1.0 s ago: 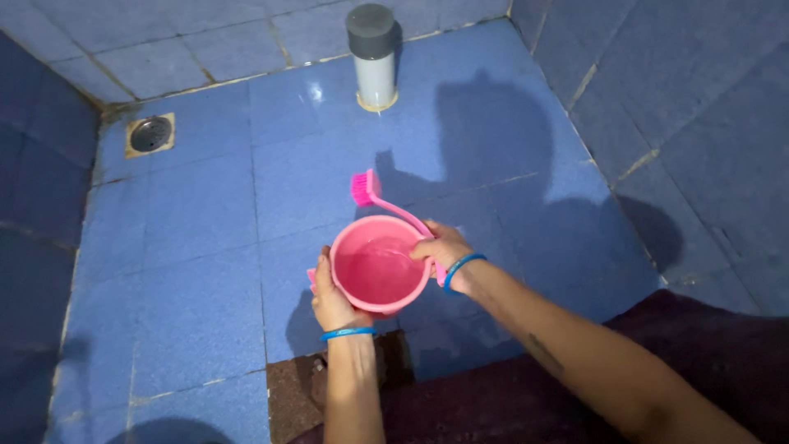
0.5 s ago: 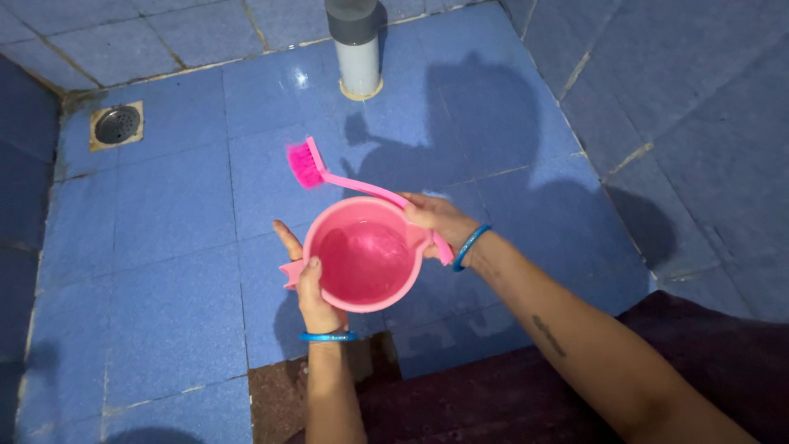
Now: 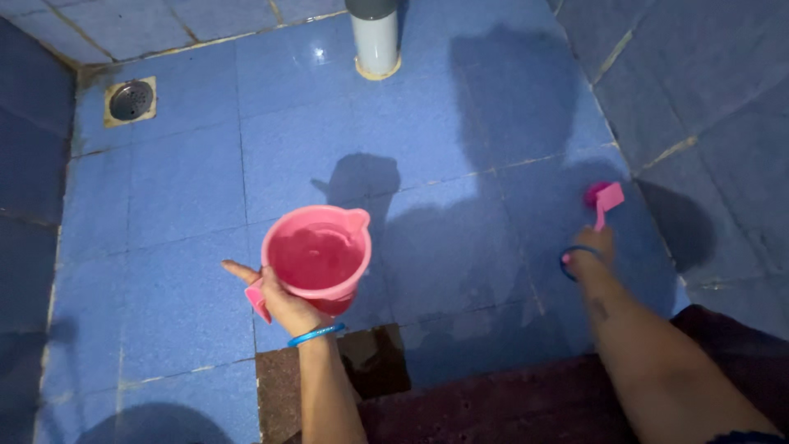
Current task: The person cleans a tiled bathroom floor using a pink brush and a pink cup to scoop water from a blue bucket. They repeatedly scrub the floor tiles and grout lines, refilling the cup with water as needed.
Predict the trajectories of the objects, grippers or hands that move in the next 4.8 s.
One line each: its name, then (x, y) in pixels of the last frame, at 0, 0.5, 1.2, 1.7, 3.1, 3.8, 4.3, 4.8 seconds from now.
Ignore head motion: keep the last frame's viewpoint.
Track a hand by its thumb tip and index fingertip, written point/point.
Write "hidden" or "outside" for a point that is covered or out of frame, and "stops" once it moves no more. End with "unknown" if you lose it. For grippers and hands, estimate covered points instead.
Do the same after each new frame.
pink plastic cup: (317, 257) (353, 258) (366, 296) (412, 249) (513, 224) (440, 214) (450, 214) (430, 204)
pink long-handled brush: (600, 218) (402, 287) (388, 363) (536, 295) (557, 230) (553, 262) (504, 261) (544, 256)
left hand: (272, 272)/(232, 266) (317, 264)/(264, 251) (314, 308)/(293, 275) (366, 259)/(344, 230) (510, 191)/(494, 156) (444, 178)/(410, 158) (452, 180)/(418, 160) (464, 174)/(433, 145)
right hand: (582, 223)/(581, 226) (407, 294)/(406, 288) (428, 372)/(422, 362) (548, 344)/(550, 318) (571, 244)/(560, 252) (582, 278)/(573, 297) (521, 273)/(523, 272) (569, 270)/(554, 266)

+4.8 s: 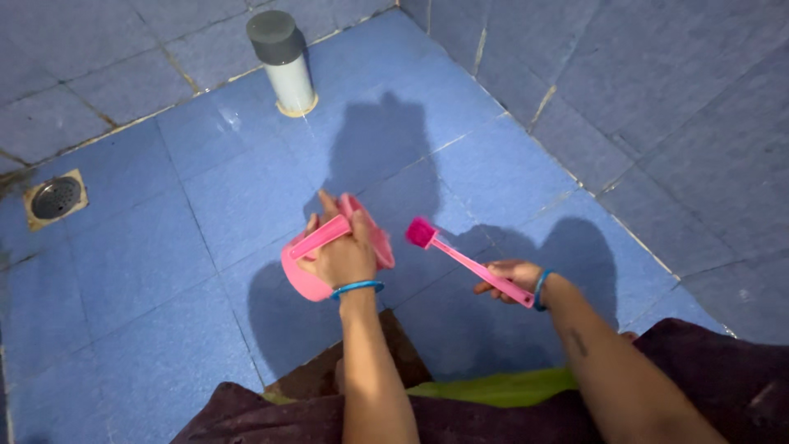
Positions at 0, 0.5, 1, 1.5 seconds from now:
pink plastic cup: (335, 249) (319, 237) (379, 214) (254, 242)
pink long-handled brush: (469, 263) (449, 254) (443, 262) (394, 225)
left hand: (358, 212)/(321, 194) (357, 201)/(319, 175) (444, 214)/(423, 169) (316, 200)/(267, 176)
right hand: (493, 269)/(481, 269) (472, 257)/(463, 254) (424, 243)/(421, 244) (409, 242)/(397, 213)

